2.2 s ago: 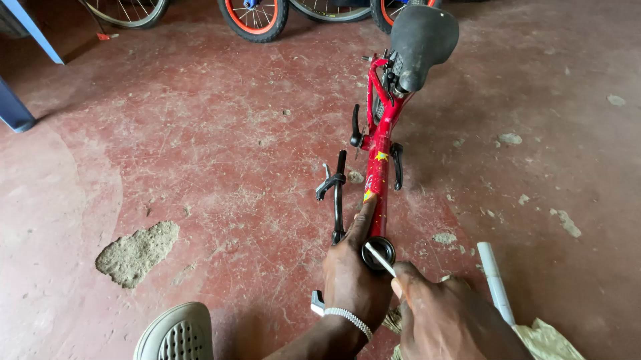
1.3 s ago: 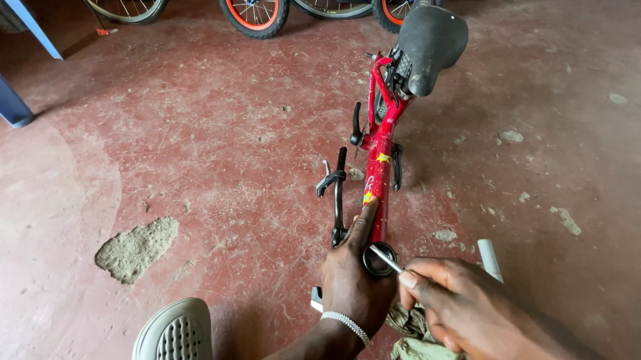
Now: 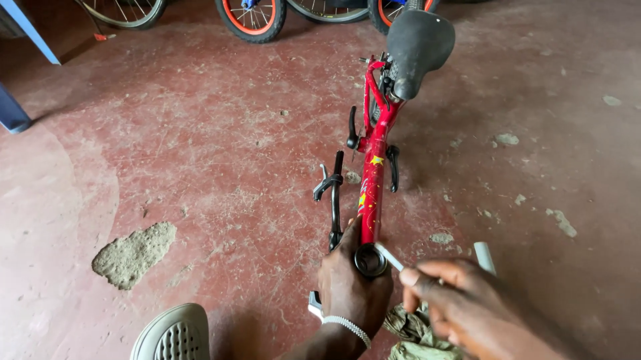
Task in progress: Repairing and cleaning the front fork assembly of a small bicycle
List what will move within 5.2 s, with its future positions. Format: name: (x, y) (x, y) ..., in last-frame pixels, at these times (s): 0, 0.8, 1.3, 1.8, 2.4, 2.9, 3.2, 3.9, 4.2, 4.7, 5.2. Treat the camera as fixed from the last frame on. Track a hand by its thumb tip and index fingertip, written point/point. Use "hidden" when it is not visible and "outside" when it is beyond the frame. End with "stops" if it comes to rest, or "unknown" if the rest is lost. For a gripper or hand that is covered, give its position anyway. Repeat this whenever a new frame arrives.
small red bicycle frame with saddle and rear wheel: (378, 148) (377, 150) (378, 149) (372, 142) (370, 144) (379, 148) (384, 153) (387, 155) (386, 154) (400, 158) (404, 164)
screwdriver with black and amber handle: (404, 269) (387, 283) (385, 280) (414, 249) (381, 252) (401, 259) (424, 272) (424, 281) (434, 295) (487, 271) (593, 316)
left hand: (373, 267)/(371, 220) (397, 250)/(375, 226) (399, 251)/(371, 217) (366, 238)/(377, 217) (360, 246)/(373, 216) (373, 261)/(366, 208) (376, 258)/(371, 215) (377, 256)/(368, 214) (373, 261)/(367, 215) (404, 275)/(381, 222) (410, 284)/(385, 231)
right hand: (402, 276)/(412, 315) (391, 271)/(392, 309) (395, 275)/(398, 307) (423, 258)/(410, 276) (411, 264)/(404, 256) (441, 282)/(416, 260) (450, 295)/(430, 274) (448, 301)/(427, 254) (452, 320)/(424, 277) (451, 268)/(442, 290) (501, 276)/(496, 278)

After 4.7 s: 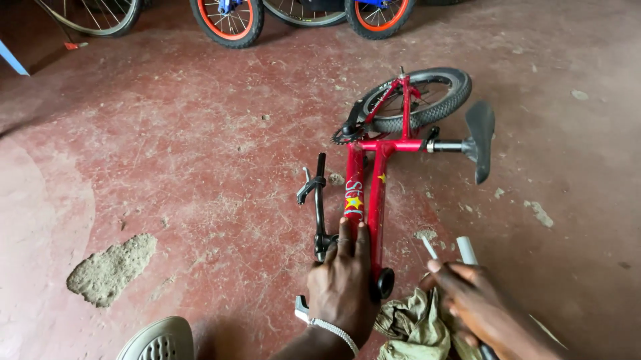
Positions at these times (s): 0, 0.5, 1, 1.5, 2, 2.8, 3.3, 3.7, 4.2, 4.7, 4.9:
small red bicycle frame with saddle and rear wheel: (376, 156) (380, 162) (383, 158) (354, 183) (250, 45) hidden hidden hidden hidden (133, 113) (210, 74)
screwdriver with black and amber handle: (441, 265) (551, 300) outside stops
left hand: (385, 271)/(360, 221) (392, 280)/(365, 229) (391, 280)/(370, 227) (394, 258)/(374, 246) (278, 24)/(236, 75) unknown
right hand: (429, 261)/(423, 284) (480, 267)/(476, 269) (402, 358)/(399, 338) (515, 267)/(491, 249) unknown

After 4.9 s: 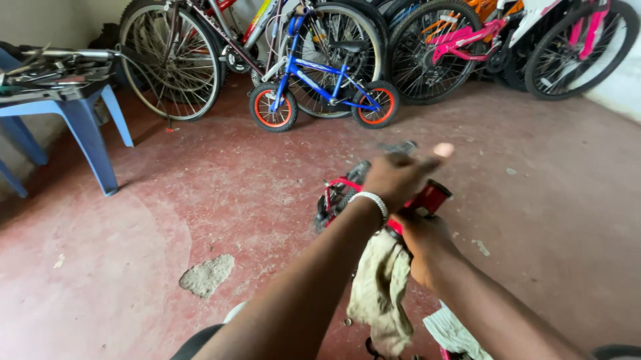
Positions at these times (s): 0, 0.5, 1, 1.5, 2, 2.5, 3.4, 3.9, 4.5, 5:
small red bicycle frame with saddle and rear wheel: (353, 192) (369, 204) (356, 202) (376, 195) (384, 225) (385, 230) (387, 230) (382, 225) (382, 225) (377, 226)
crumpled dirty beige rag: (381, 285) (376, 270) (397, 305) (420, 341) outside (434, 345) (428, 328) (432, 335) (424, 329) (423, 319)
left hand: (445, 163)/(427, 177) (393, 203)/(398, 217) (396, 212)/(390, 208) (407, 231)/(391, 227) (409, 279)/(395, 276) (408, 270)/(407, 278) (419, 267)/(407, 277) (407, 261)/(405, 277) (402, 261)/(400, 273) (407, 318)/(377, 294)
right hand: (376, 208)/(385, 218) (384, 209)/(384, 219) (440, 262)/(417, 219) (408, 281)/(419, 289) (383, 346)/(389, 357) (429, 325)/(420, 308) (412, 312)/(418, 302) (432, 307)/(442, 304) (415, 308)/(417, 314) (413, 301)/(412, 310)

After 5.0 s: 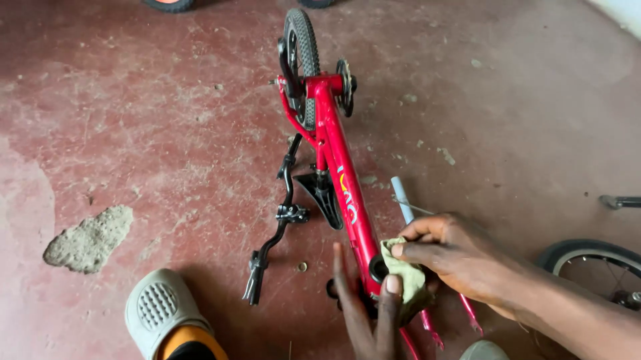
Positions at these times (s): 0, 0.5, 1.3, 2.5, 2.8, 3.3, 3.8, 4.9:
crumpled dirty beige rag: (407, 272) (414, 283) (419, 278) (391, 272) (396, 274) (390, 274) (405, 286) (444, 257)
left hand: (390, 284)/(337, 244) (394, 276)/(357, 235) (383, 261)/(360, 229) (353, 255)/(356, 233) (351, 253)/(351, 232) (350, 253)/(352, 233) (354, 254)/(355, 236) (370, 247)/(363, 226)
right hand: (392, 249)/(389, 259) (397, 255)/(398, 265) (404, 258)/(409, 252) (377, 257)/(386, 259) (385, 249)/(390, 252) (372, 256)/(386, 260) (386, 270)/(398, 257) (414, 227)/(431, 226)

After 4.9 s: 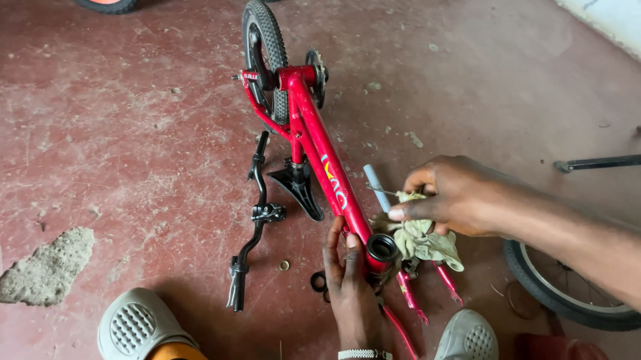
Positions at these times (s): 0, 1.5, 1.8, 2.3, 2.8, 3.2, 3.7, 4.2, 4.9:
small red bicycle frame with saddle and rear wheel: (311, 132) (308, 130) (302, 130) (306, 132) (298, 131) (303, 126) (293, 120) (301, 124) (303, 114)
crumpled dirty beige rag: (423, 238) (393, 236) (396, 261) (380, 324) (380, 324) (380, 324) (380, 324) (382, 303) (361, 234)
left hand: (350, 238)/(341, 218) (348, 243)/(337, 220) (346, 241)/(335, 221) (367, 256)/(338, 221) (362, 254)/(330, 220) (363, 243)/(330, 213) (349, 234)/(322, 207) (349, 232)/(327, 211) (325, 231)/(336, 214)
right hand: (390, 213)/(407, 209) (373, 249)/(382, 241) (371, 247)/(388, 254) (371, 243)/(399, 271) (368, 245)/(385, 256) (380, 247)/(386, 253) (390, 254)/(400, 269) (373, 254)/(368, 254) (354, 248)/(348, 218)

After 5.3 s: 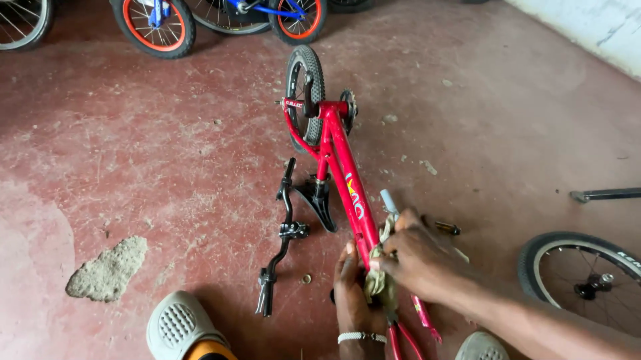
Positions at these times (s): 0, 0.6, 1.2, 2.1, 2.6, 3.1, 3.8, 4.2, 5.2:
small red bicycle frame with saddle and rear wheel: (337, 155) (348, 148) (366, 164) (369, 150) (352, 153) (339, 155) (343, 154) stops
crumpled dirty beige rag: (379, 265) (384, 248) (380, 251) hidden hidden (367, 249) (337, 220) (341, 234) (332, 235)
left hand: (352, 246)/(360, 244) (360, 235)/(355, 229) (349, 235)/(354, 225) (356, 223)/(341, 209) (371, 236)/(333, 204) (353, 234)/(325, 211) (334, 221)/(331, 203) (333, 227)/(335, 217) (327, 234)/(325, 213)
right hand: (371, 267)/(390, 269) (374, 253)/(400, 240) (379, 234)/(387, 243) unknown

